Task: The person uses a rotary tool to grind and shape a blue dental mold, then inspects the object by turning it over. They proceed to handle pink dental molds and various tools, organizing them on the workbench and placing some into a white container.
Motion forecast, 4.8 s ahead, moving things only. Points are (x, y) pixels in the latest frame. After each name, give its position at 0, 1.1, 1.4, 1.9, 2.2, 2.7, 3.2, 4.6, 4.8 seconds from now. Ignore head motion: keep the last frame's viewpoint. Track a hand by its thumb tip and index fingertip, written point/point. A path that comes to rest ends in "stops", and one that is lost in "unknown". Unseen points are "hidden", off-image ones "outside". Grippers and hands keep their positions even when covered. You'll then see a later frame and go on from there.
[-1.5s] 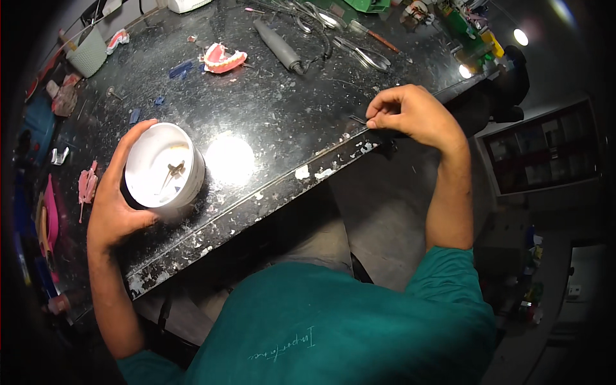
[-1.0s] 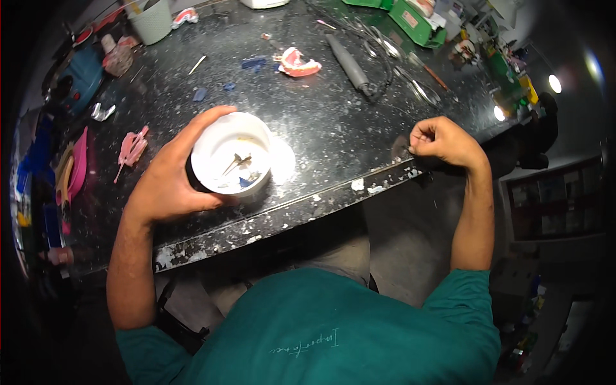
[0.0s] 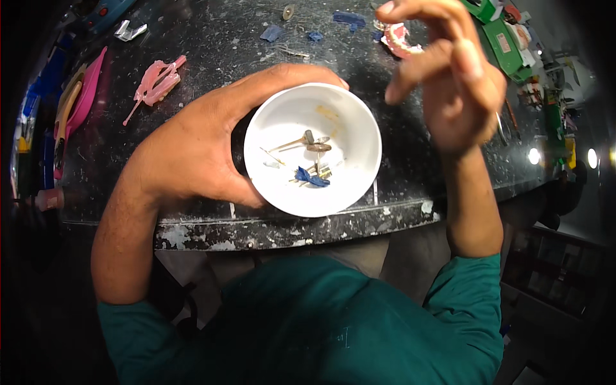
white plastic cup: (313, 150) (309, 148) (308, 149) (318, 141) (318, 142) (326, 157) (334, 159) (307, 46) (305, 42)
pink denture with white teeth: (398, 40) (398, 40) (398, 40) (398, 40) (401, 18) (409, 17) stops
grey rotary handpiece: (450, 63) (450, 63) (450, 63) hidden hidden hidden (431, 39) (455, 71) (455, 71)
left hand: (284, 215)/(327, 82) (277, 213)/(318, 83) (263, 216)/(296, 87) (257, 220)/(305, 81) (253, 213)/(306, 81) (247, 214)/(300, 93) (249, 208)/(290, 83) (259, 97)/(229, 41) (246, 96)/(199, 54)
right hand: (416, 80)/(376, 76) (337, 136)/(331, 119) (362, 149)/(345, 137) (425, 35)/(426, 19) (407, 35)/(411, 18) (395, 25)/(402, 16) (427, 51)/(437, 48) (517, 85)/(515, 82) (548, 139)/(544, 136)

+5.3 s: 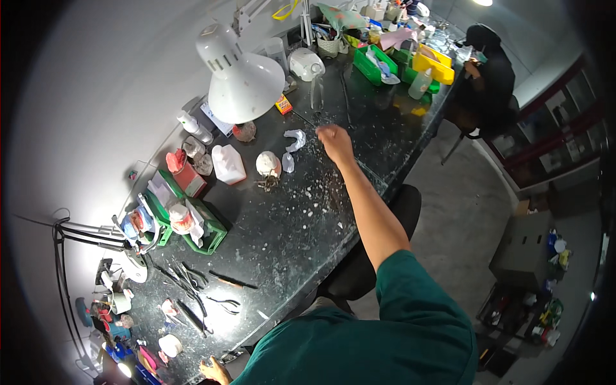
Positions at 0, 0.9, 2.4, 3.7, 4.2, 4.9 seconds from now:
grey rotary handpiece: (191, 317) (191, 317) (191, 317) (176, 316) (165, 320) (187, 304)
left hand: (210, 353)/(199, 354) (219, 357)/(212, 361) (216, 352)/(206, 349) (185, 326)/(188, 331) (172, 327)/(177, 332) (203, 317)/(195, 310)
right hand: (319, 130)/(321, 133) (321, 97)/(322, 95) (307, 197)/(307, 190) (197, 284)/(198, 273) (208, 270)/(208, 266) (186, 276)/(189, 273)

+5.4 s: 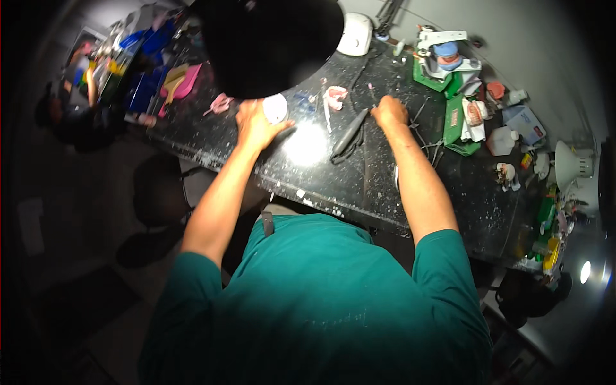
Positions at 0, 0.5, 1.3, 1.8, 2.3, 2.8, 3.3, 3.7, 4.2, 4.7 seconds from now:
white plastic cup: (275, 109) (206, 129) (199, 135) (199, 135) (200, 120) (191, 123) stops
left hand: (287, 122)/(266, 92) (221, 133)/(194, 117) (256, 236)/(257, 223) (226, 197)/(224, 196) (203, 124)/(189, 103) (202, 255)/(218, 249) (202, 273)/(217, 274) (208, 257)/(221, 265) (156, 221)/(183, 228) (231, 198)/(245, 195)
right hand: (374, 112)/(383, 109) (385, 111)/(389, 111) (359, 97)/(360, 96) (344, 148)/(343, 151) (361, 183)/(354, 181) (353, 181)/(348, 180) (345, 178)/(349, 174) (322, 176)/(324, 174) stops

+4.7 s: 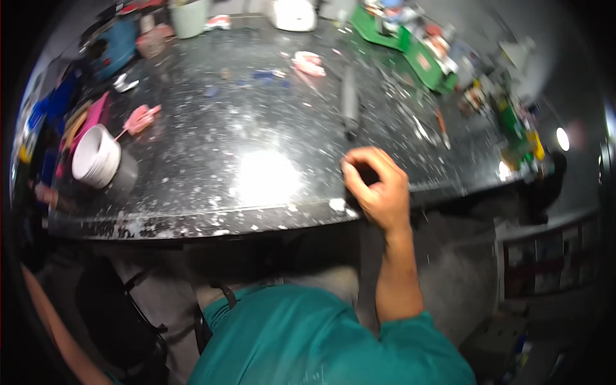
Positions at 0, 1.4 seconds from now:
left hand: (220, 269)/(244, 253) (253, 112)/(251, 105)
right hand: (349, 168)/(352, 163) (336, 83)/(352, 80)

